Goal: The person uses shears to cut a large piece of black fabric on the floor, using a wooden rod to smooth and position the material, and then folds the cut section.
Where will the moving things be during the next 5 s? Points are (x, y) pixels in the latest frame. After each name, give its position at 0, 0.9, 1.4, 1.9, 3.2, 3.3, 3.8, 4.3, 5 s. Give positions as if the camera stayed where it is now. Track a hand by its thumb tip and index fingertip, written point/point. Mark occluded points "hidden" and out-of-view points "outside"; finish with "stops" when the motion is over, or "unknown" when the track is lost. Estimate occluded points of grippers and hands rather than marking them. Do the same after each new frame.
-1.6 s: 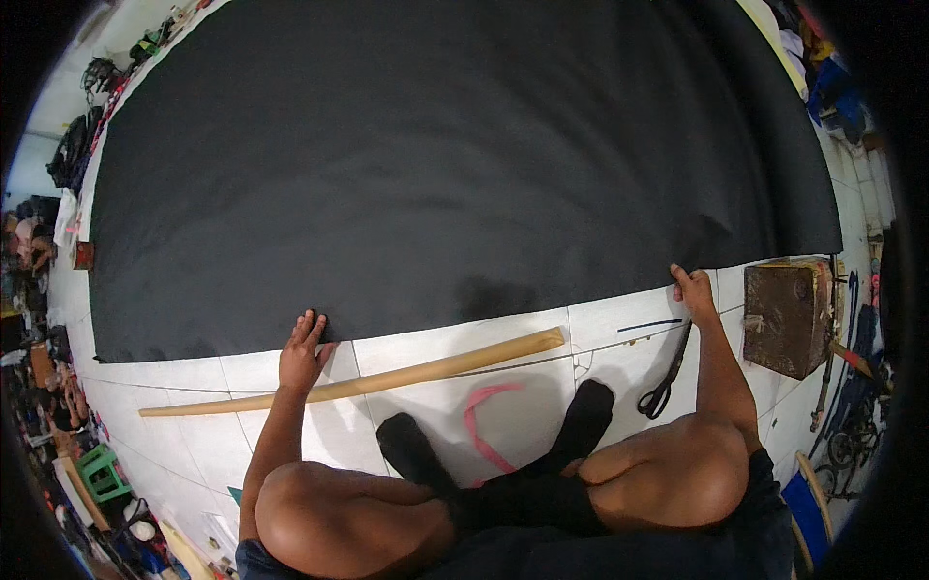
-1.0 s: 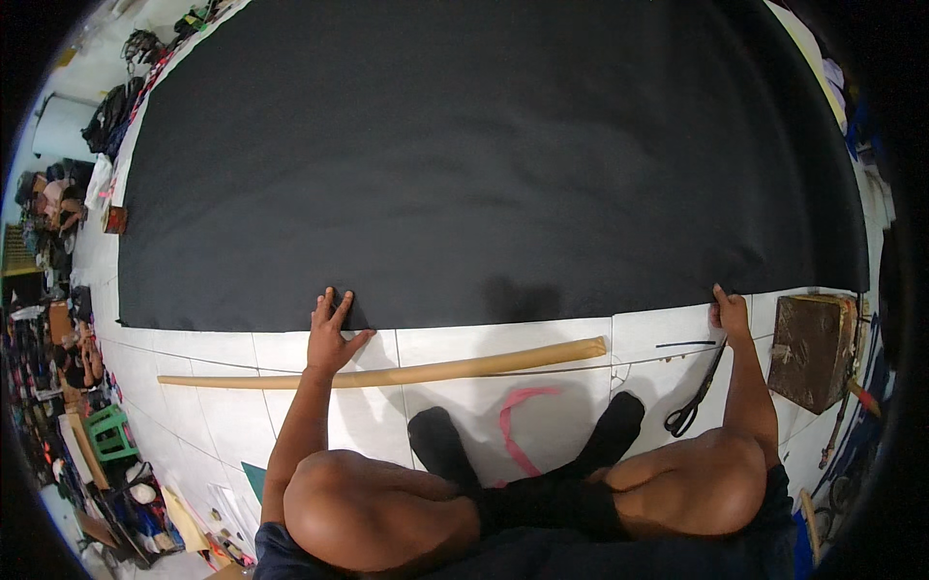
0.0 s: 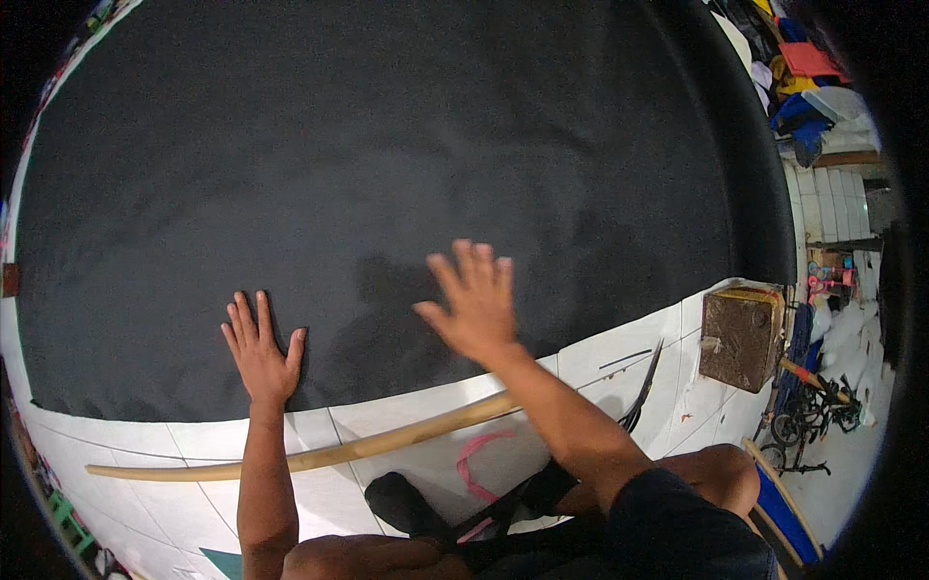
black fabric: (385, 196) (258, 150) (258, 150) (258, 150) (258, 150) (258, 150) (258, 150) (258, 150) (347, 102)
long wooden rod: (327, 455) (268, 464) (154, 368) (134, 335) (94, 414) (86, 392) (119, 153) (489, 35) (272, 203)
left hand: (296, 329)/(258, 294) (231, 414)/(196, 430) (194, 421)/(182, 429) (217, 414)/(200, 427) (214, 417)/(200, 434) (217, 417)/(202, 435) (212, 419)/(196, 437) (197, 425)/(187, 440) (212, 376)/(222, 379)
right hand: (424, 307)/(438, 256) (425, 440)/(403, 403) (377, 374)/(351, 339) (313, 342)/(283, 307) (150, 403)/(133, 382) (164, 376)/(146, 351) (237, 177)/(231, 146) (563, 208)/(581, 184) (424, 284)/(417, 248)

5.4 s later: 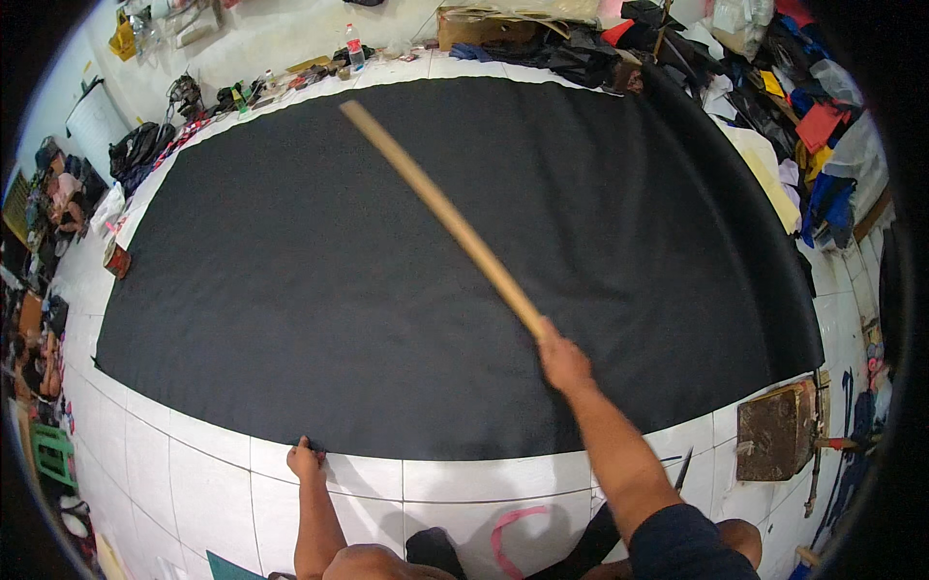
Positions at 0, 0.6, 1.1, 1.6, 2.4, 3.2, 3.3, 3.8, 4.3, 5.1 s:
black fabric: (443, 268) (414, 269) (487, 282) (487, 282) (487, 282) (526, 314) (520, 315) (525, 312) (527, 309) (529, 295)
long wooden rod: (464, 236) (541, 237) (319, 453) (311, 501) (280, 509) stops
black shears: (682, 473) (682, 473) (682, 473) (682, 473) (662, 507) (591, 500) (593, 501) (583, 493) (581, 488) (585, 421)
left hand: (300, 437)/(301, 448) (311, 440)/(315, 446) (297, 452)/(306, 455) (273, 479)/(250, 492) (561, 461)/(570, 435) (566, 455)/(571, 440) (567, 454)/(573, 440) (575, 451)/(578, 441) (574, 451)/(574, 448) (561, 467)/(568, 450)
right hand: (541, 343)/(545, 323) (589, 362)/(596, 339) (422, 485)/(399, 469) (560, 443)/(545, 420) (636, 540)/(647, 537) (592, 534)/(594, 540) (596, 530)/(594, 541) (580, 514)/(577, 514) (574, 511)/(577, 519) (579, 444)/(579, 456)

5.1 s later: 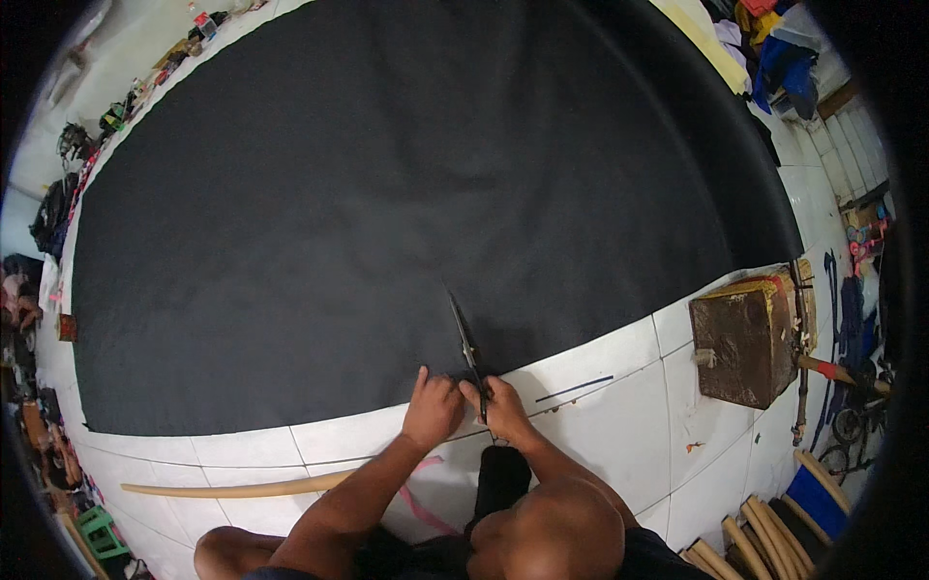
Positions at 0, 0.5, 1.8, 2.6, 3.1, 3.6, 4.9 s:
black fabric: (421, 203) (421, 202) (406, 189) (408, 193) (407, 190) (403, 174) hidden
black shears: (469, 352) (443, 259) (389, 107) (396, 111) (378, 48) (369, 23) outside
left hand: (459, 405)/(462, 385) (465, 422)/(465, 388) (392, 201)/(367, 177) (399, 206)/(368, 188) (402, 211)/(372, 198) (399, 205)/(369, 189) unknown
right hand: (462, 383)/(475, 392) (433, 290)/(448, 315) (387, 137)/(402, 159) (395, 140)/(407, 156) (378, 83)/(393, 98) (368, 56)/(381, 71) (364, 23)/(374, 31)

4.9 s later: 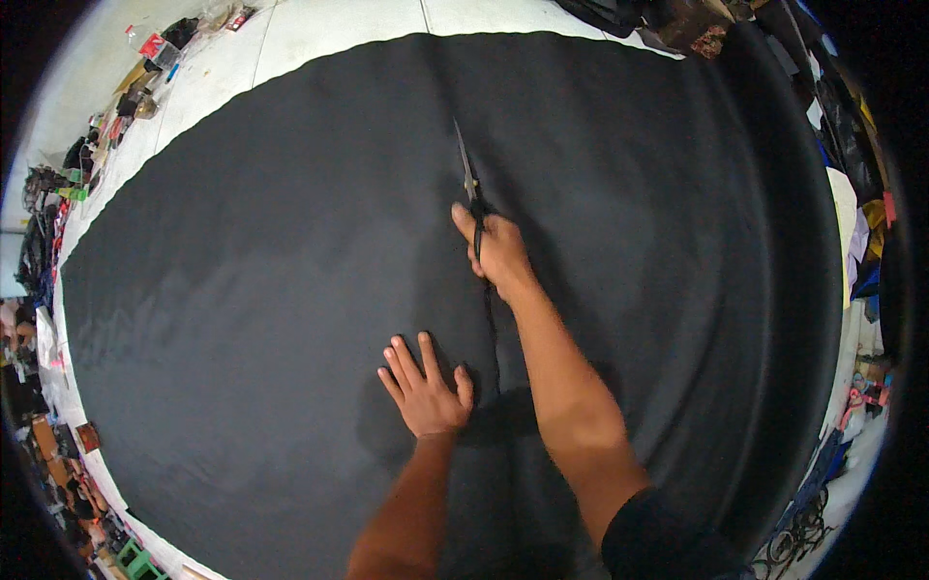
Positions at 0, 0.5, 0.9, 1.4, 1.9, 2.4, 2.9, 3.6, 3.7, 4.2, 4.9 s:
black fabric: hidden (444, 297) (452, 310) (463, 327) (463, 327) (463, 327) (463, 327) (463, 327) (511, 543) (636, 536) hidden
black shears: (472, 187) (443, 94) (447, 58) (623, 428) (586, 490) (612, 576) outside outside stops
right hand: (451, 211)/(473, 240) (435, 116)/(453, 145) (435, 75)/(448, 101) (597, 455)/(627, 434) (565, 497)/(601, 485) (583, 562)/(599, 549) outside outside outside outside/(660, 578) unknown

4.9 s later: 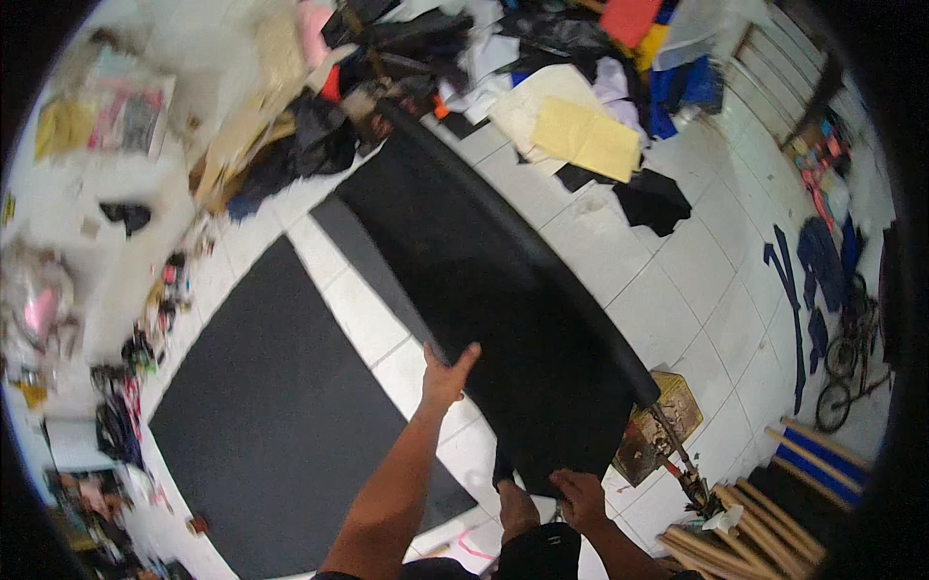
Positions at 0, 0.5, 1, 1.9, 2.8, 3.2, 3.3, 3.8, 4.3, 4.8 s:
black fabric: (501, 312) (500, 294) (374, 310) (267, 489) (169, 469) (151, 486) (152, 494) (139, 511) (146, 525) (199, 510)
left hand: (464, 362)/(435, 353) (456, 420)/(445, 399) (320, 414)/(343, 411) (176, 428)/(176, 421) (152, 496)/(155, 483) (136, 491)/(139, 482) (134, 487)/(138, 478) (121, 481)/(124, 471) (134, 506)/(135, 499) (153, 505)/(149, 496)
right hand: (560, 500)/(554, 478) (458, 479)/(488, 439) (345, 521)/(366, 505) (252, 574)/(265, 572) outside (198, 576)/outside (191, 569)/(201, 574) (160, 556)/(169, 561) (171, 572)/(179, 576) outside

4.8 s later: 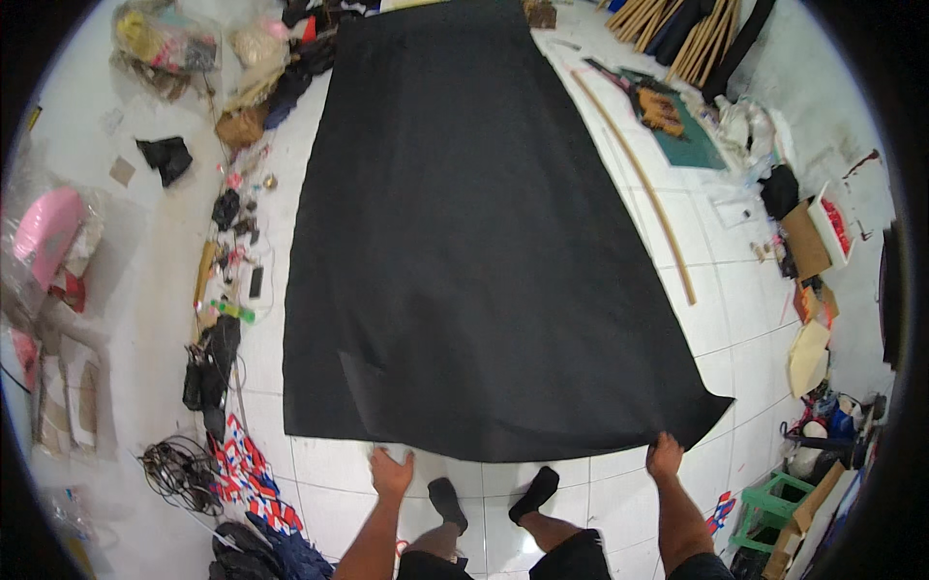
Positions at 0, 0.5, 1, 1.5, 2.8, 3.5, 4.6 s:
black fabric: (472, 246) (472, 282) (483, 289) (444, 297) (461, 345) (459, 325) (507, 330)
rusty red can: (514, 407) (514, 407) (514, 407) (514, 407) (514, 407) (505, 445) (498, 475)
left hand: (410, 452)/(383, 447) (415, 376)/(410, 351) (395, 369)/(389, 351) (298, 411)/(296, 409) (384, 416)/(392, 419) (371, 414)/(375, 418) (362, 417)/(365, 418)
right hand: (653, 446)/(659, 440) (629, 389)/(633, 384) (677, 389)/(684, 382) (641, 384)/(647, 379) (535, 411)/(549, 408) (505, 455)/(517, 446) (644, 398)/(646, 400)

